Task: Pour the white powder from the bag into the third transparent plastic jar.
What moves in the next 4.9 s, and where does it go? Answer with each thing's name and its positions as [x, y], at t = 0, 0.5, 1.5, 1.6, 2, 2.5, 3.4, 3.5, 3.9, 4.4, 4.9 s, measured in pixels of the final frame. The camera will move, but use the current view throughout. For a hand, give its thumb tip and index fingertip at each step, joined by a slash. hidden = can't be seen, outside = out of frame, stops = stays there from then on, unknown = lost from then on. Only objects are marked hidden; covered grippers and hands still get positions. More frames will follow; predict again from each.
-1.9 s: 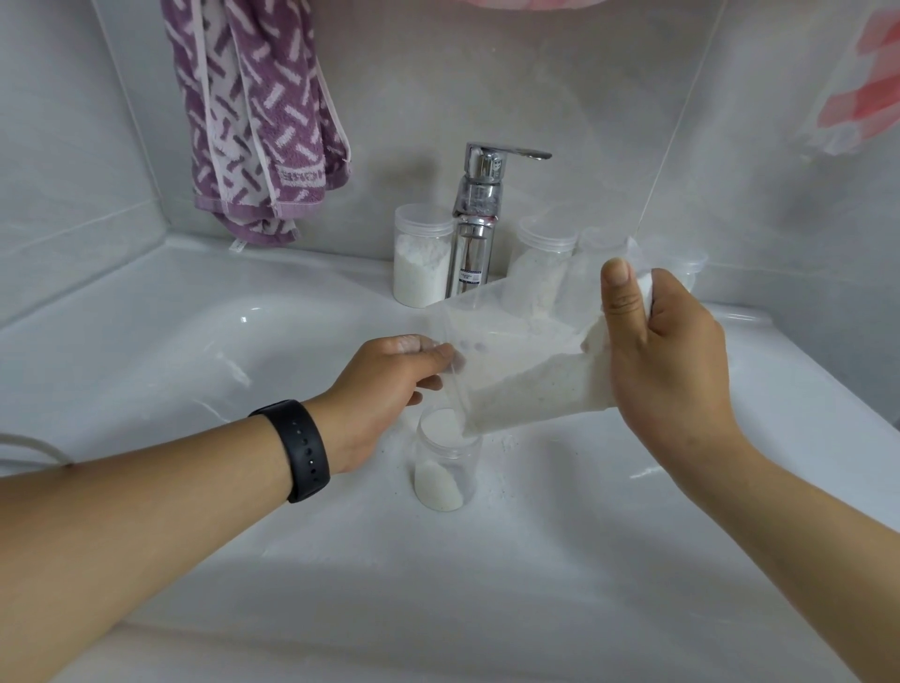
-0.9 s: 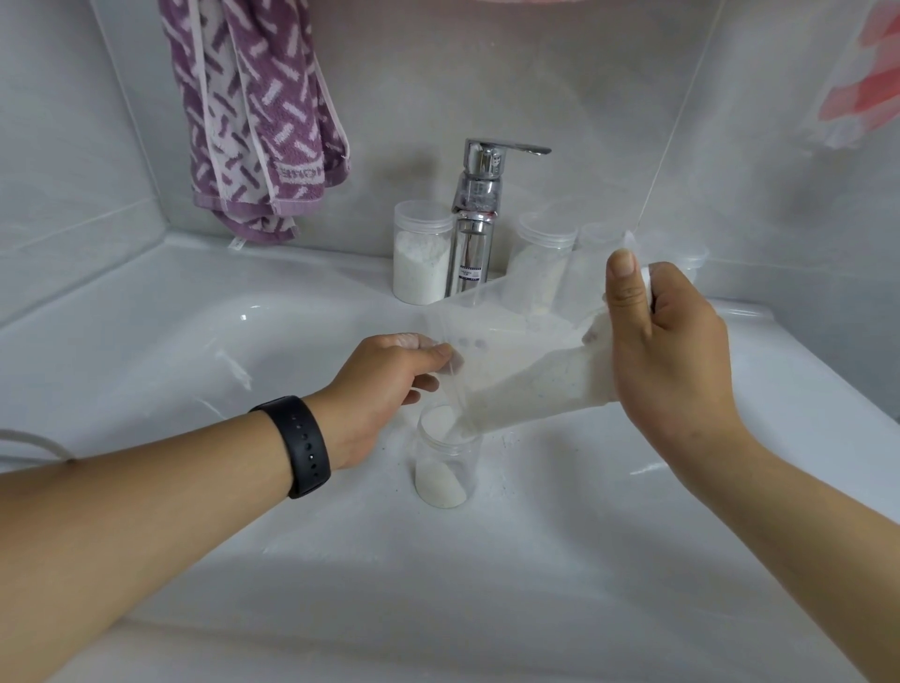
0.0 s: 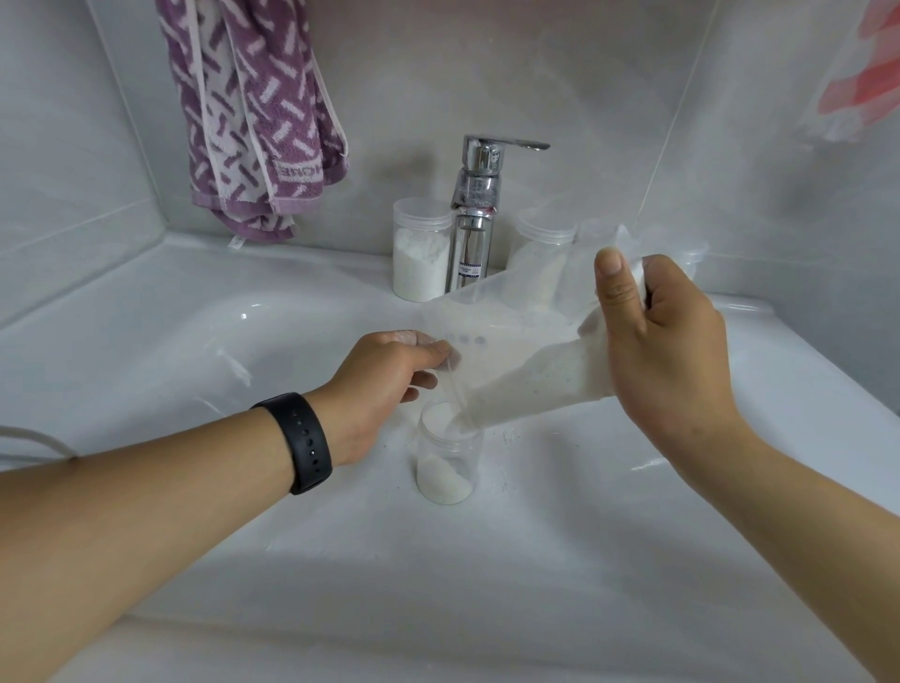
right hand: [609, 251]/[644, 321] [602, 252]/[650, 321] [609, 250]/[640, 320] [610, 250]/[643, 320] [605, 250]/[620, 318] [605, 253]/[616, 313] [590, 258]/[607, 311] stops

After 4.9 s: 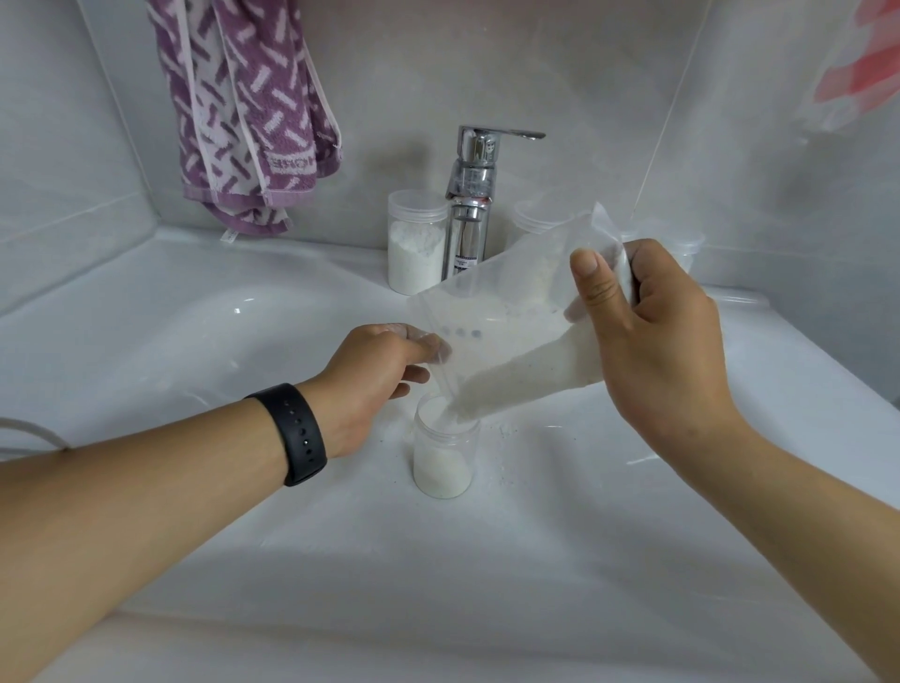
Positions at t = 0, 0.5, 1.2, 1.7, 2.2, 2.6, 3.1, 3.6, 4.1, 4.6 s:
right hand: [589, 245]/[597, 298] [587, 249]/[601, 303] [590, 251]/[595, 299] [582, 252]/[597, 298] [579, 253]/[592, 293] [578, 252]/[590, 291] [579, 254]/[601, 299] [579, 256]/[593, 296] [573, 258]/[587, 293] [570, 257]/[583, 291]

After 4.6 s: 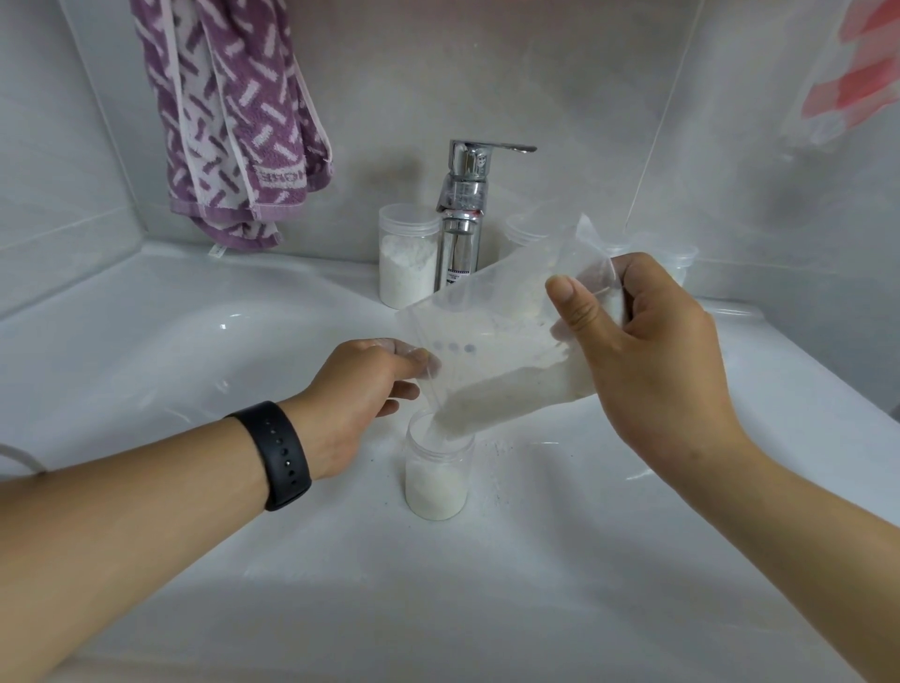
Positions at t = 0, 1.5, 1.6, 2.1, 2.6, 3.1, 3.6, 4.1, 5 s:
right hand: [563, 270]/[577, 304] [560, 275]/[575, 303] [557, 276]/[572, 304] [555, 271]/[569, 301] [550, 277]/[565, 303] [552, 279]/[564, 302] [546, 282]/[562, 305] [552, 284]/[561, 306] [558, 283]/[562, 307]

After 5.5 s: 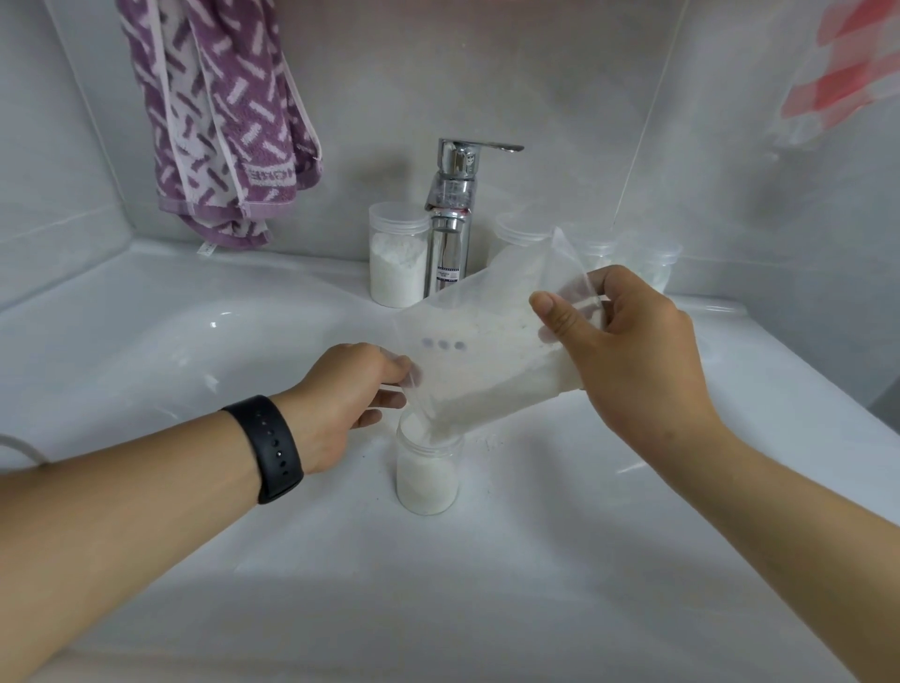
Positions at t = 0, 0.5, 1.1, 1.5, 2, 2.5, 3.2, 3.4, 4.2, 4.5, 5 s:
right hand: [543, 288]/[558, 308] [536, 293]/[561, 300] [539, 289]/[562, 295] [537, 289]/[560, 294] [539, 286]/[562, 292] [539, 285]/[567, 290] [538, 280]/[571, 282] [539, 279]/[571, 281] [537, 279]/[577, 275] stops

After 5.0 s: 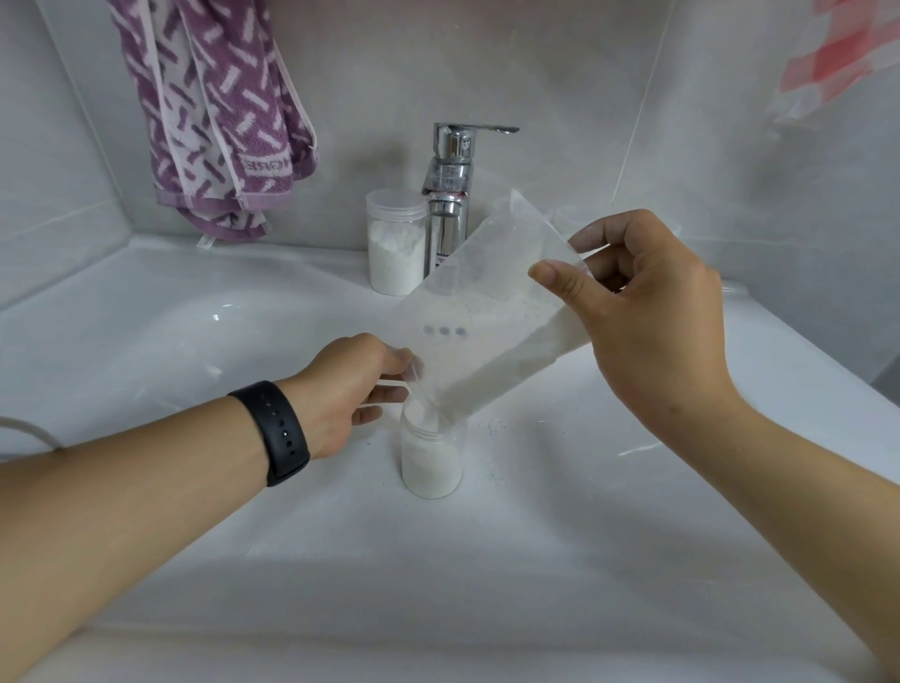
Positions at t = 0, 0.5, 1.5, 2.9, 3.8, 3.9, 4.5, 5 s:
left hand: [404, 360]/[423, 375] [395, 352]/[416, 361] [389, 356]/[409, 363] [390, 354]/[410, 359] [391, 346]/[414, 358] [393, 349]/[413, 358] [389, 357]/[413, 366] [389, 356]/[413, 365]
right hand: [536, 261]/[573, 251] [555, 274]/[578, 302] [576, 305]/[573, 314] [581, 293]/[587, 276] [588, 285]/[592, 264] [590, 285]/[595, 261] [589, 287]/[598, 264] [594, 293]/[593, 262]

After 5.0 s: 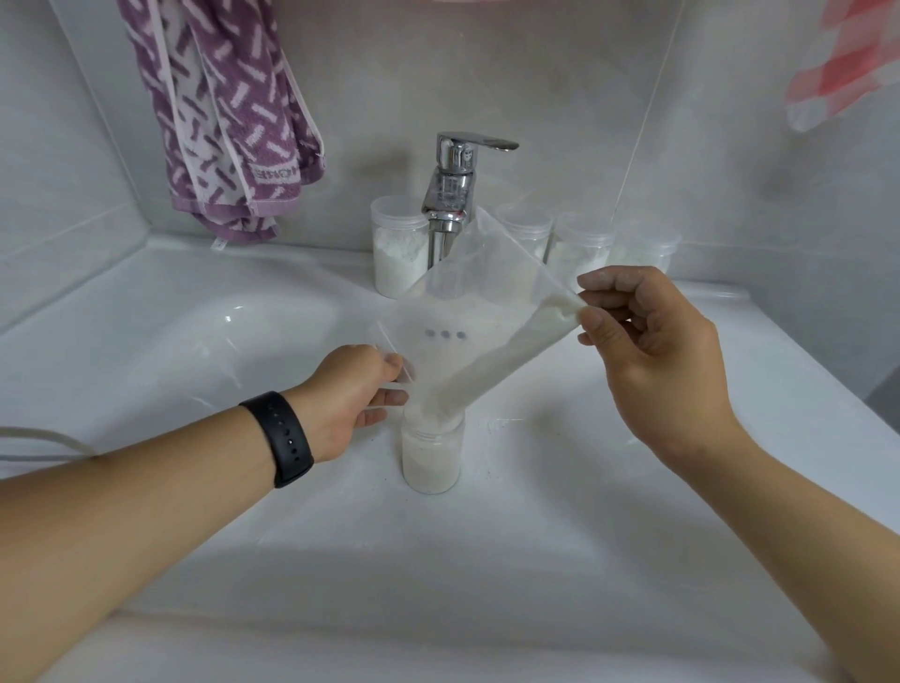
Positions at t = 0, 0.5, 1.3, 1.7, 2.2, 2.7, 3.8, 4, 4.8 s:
right hand: [584, 312]/[583, 284] [583, 312]/[584, 289] [598, 311]/[590, 280] [603, 305]/[605, 272] [603, 309]/[597, 280] [610, 314]/[600, 278] [617, 295]/[627, 258] [614, 297]/[627, 260] [596, 304]/[606, 265]

